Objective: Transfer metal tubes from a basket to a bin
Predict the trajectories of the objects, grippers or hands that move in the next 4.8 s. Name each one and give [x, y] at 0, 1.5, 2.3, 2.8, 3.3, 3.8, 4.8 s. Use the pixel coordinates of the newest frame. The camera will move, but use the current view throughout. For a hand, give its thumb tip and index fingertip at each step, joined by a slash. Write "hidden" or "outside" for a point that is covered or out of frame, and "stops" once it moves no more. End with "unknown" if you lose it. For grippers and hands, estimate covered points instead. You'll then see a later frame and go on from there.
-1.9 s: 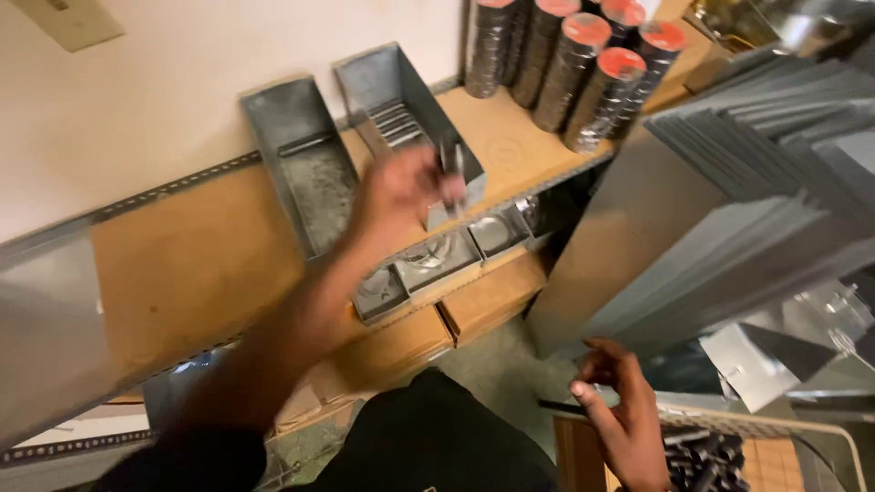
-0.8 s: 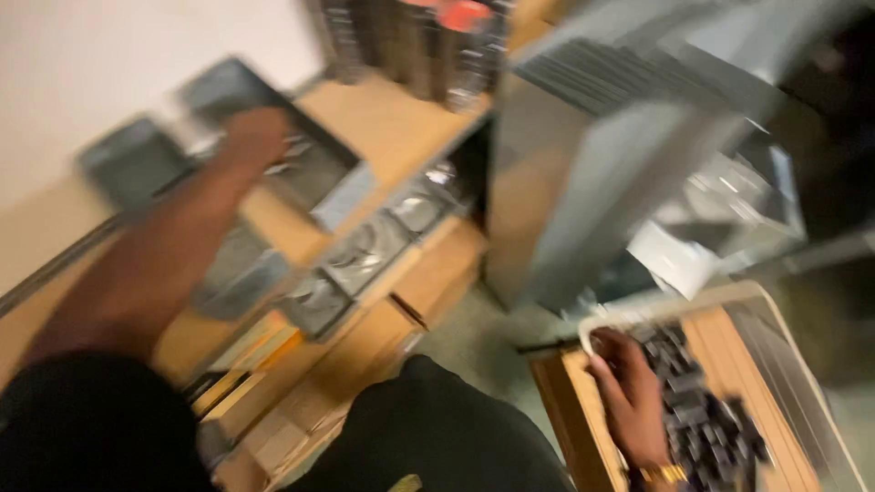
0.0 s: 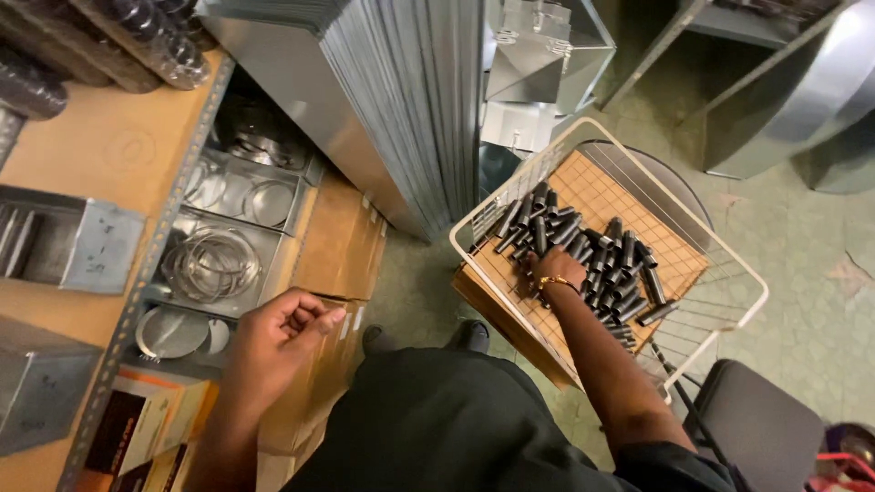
dark metal tube: hidden [73, 339] [37, 219] [39, 221] [24, 243] stops
dark metal tube: hidden hidden hidden hidden hidden [516, 199] outside
left hand: [339, 316]/[331, 324] [120, 340]/[90, 307] [55, 229]/[33, 228] [55, 230]/[20, 232] [269, 305]/[258, 316] [281, 323]/[272, 334] [20, 252]/outside
right hand: [527, 252]/[555, 261] [329, 353]/[313, 304] [406, 285]/[404, 260] [494, 237]/[500, 255] [522, 211]/[518, 228] [521, 206]/[512, 226] [336, 310]/[318, 261]

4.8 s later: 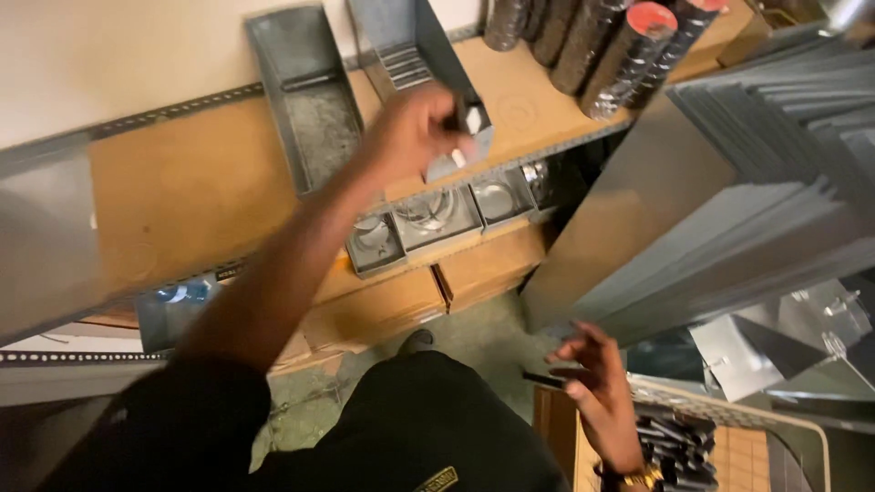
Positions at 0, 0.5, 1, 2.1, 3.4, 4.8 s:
dark metal tube: [468, 126] [449, 98] [441, 108] [419, 120] stops
left hand: [476, 151]/[461, 138] [441, 123]/[433, 90] [428, 119]/[428, 102] [513, 228]/[497, 220] [579, 395]/[580, 383] [642, 447]/[642, 411]
right hand: [570, 382]/[575, 328] [632, 396]/[621, 370] [628, 393]/[621, 366] [638, 445]/[628, 459] outside [632, 469]/[605, 460]

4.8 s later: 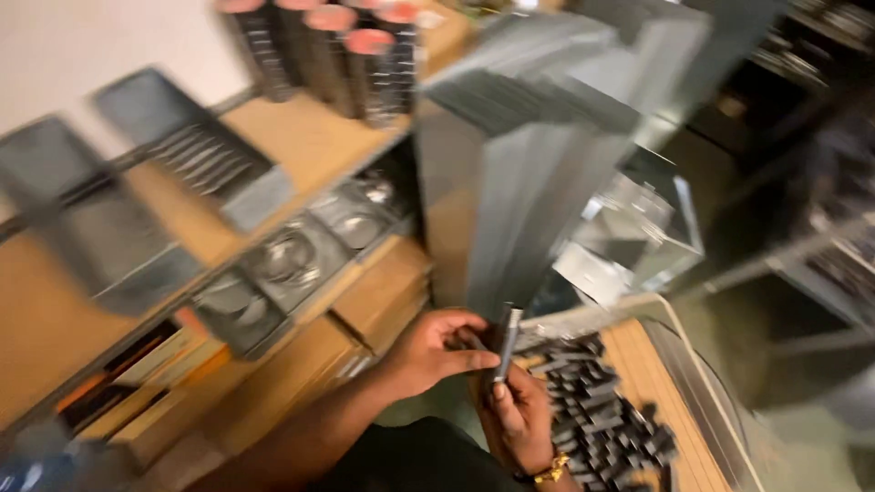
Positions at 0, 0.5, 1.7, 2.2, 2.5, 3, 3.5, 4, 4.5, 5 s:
dark metal tube: [507, 347] [309, 253] [259, 180] hidden hidden hidden [227, 188] stops
dark metal tube: hidden hidden hidden hidden hidden hidden hidden [609, 373] [510, 339] [332, 231]
left hand: [495, 365]/[491, 338] [314, 273]/[312, 254] [243, 178]/[245, 184] [299, 216]/[297, 210] [454, 315]/[450, 306] [491, 355]/[487, 347] [478, 352]/[472, 347] [532, 377]/[528, 366] [512, 332]/[526, 317] [355, 249]/[360, 218]
right hand: [498, 388]/[488, 395] [386, 306]/[389, 281] [436, 279]/[432, 269] [549, 367]/[548, 392] [573, 382]/[559, 398] [578, 376]/[580, 398] [598, 383]/[588, 393] [607, 388]/[594, 418] [508, 390]/[509, 402] [492, 322]/[472, 339]

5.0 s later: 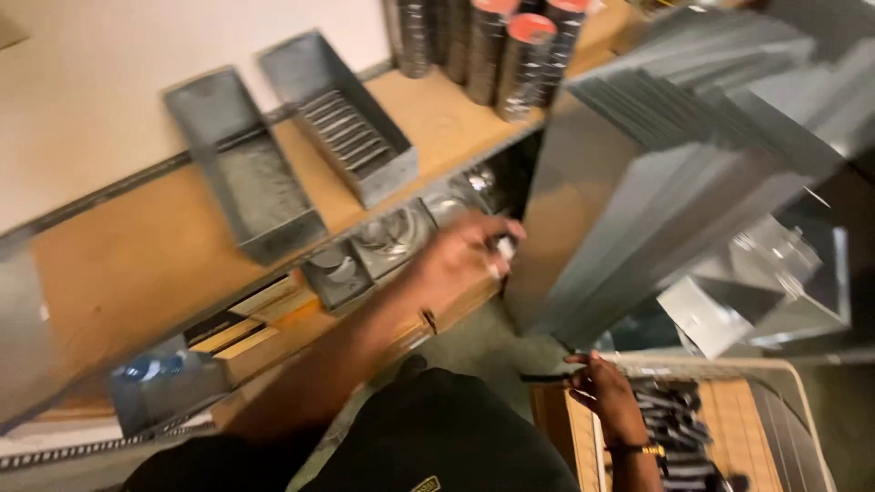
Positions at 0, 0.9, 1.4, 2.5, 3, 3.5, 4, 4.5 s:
dark metal tube: [505, 250] [388, 155] hidden hidden hidden [367, 160] stops
dark metal tube: hidden hidden hidden hidden hidden [685, 407] [488, 298] [333, 153]
left hand: [502, 262]/[513, 231] [381, 157]/[376, 150] [402, 171]/[383, 164] [579, 403]/[574, 391] [550, 350]/[545, 340] [530, 336]/[526, 326] [489, 305]/[491, 307] [328, 167]/[343, 156]
right hand: [597, 352]/[568, 363] [593, 367]/[575, 367] [624, 419]/[602, 429] [656, 458]/[712, 455] [648, 456]/[711, 455] [677, 398]/[700, 400] [466, 350]/[523, 266] [496, 298]/[534, 242]

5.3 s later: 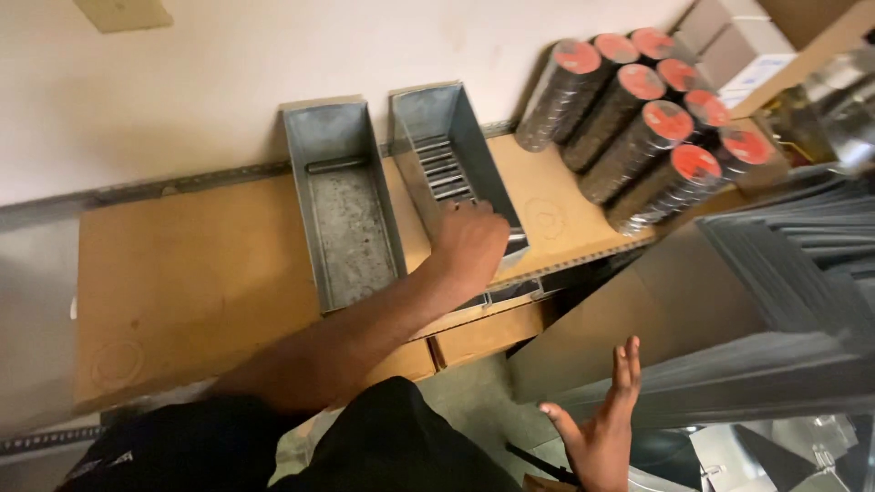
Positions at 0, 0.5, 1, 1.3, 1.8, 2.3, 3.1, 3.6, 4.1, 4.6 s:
dark metal tube: [513, 235] [488, 239] hidden hidden hidden hidden hidden hidden hidden hidden
dark metal tube: hidden hidden hidden hidden hidden hidden outside outside [521, 233] [455, 125]
left hand: [476, 255]/[484, 253] [485, 219]/[482, 222] [449, 217]/[444, 206] [485, 220]/[469, 208] [615, 474]/[598, 461] outside/[587, 487] outside outside [526, 262]/[522, 224] [435, 129]/[434, 134]
right hand: [542, 406]/[621, 348] outside/[680, 471] outside outside outside outside outside outside outside/[674, 471] [660, 485]/[670, 475]

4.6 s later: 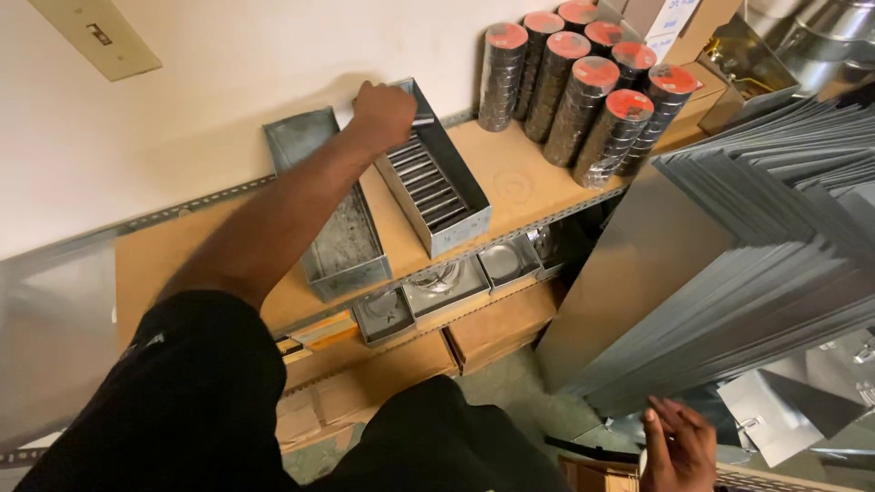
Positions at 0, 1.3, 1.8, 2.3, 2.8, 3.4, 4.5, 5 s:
dark metal tube: hidden hidden hidden hidden hidden outside [421, 324] [320, 148]
left hand: [402, 128]/[401, 133] [487, 209]/[462, 200] [627, 472]/[626, 450] outside outside [619, 486]/[625, 467] [421, 329]/[427, 305] [323, 168]/[312, 160]
right hand: [647, 411]/[656, 400] [651, 467]/[655, 456] outside outside outside outside [578, 392]/[569, 372] [633, 404]/[625, 390]

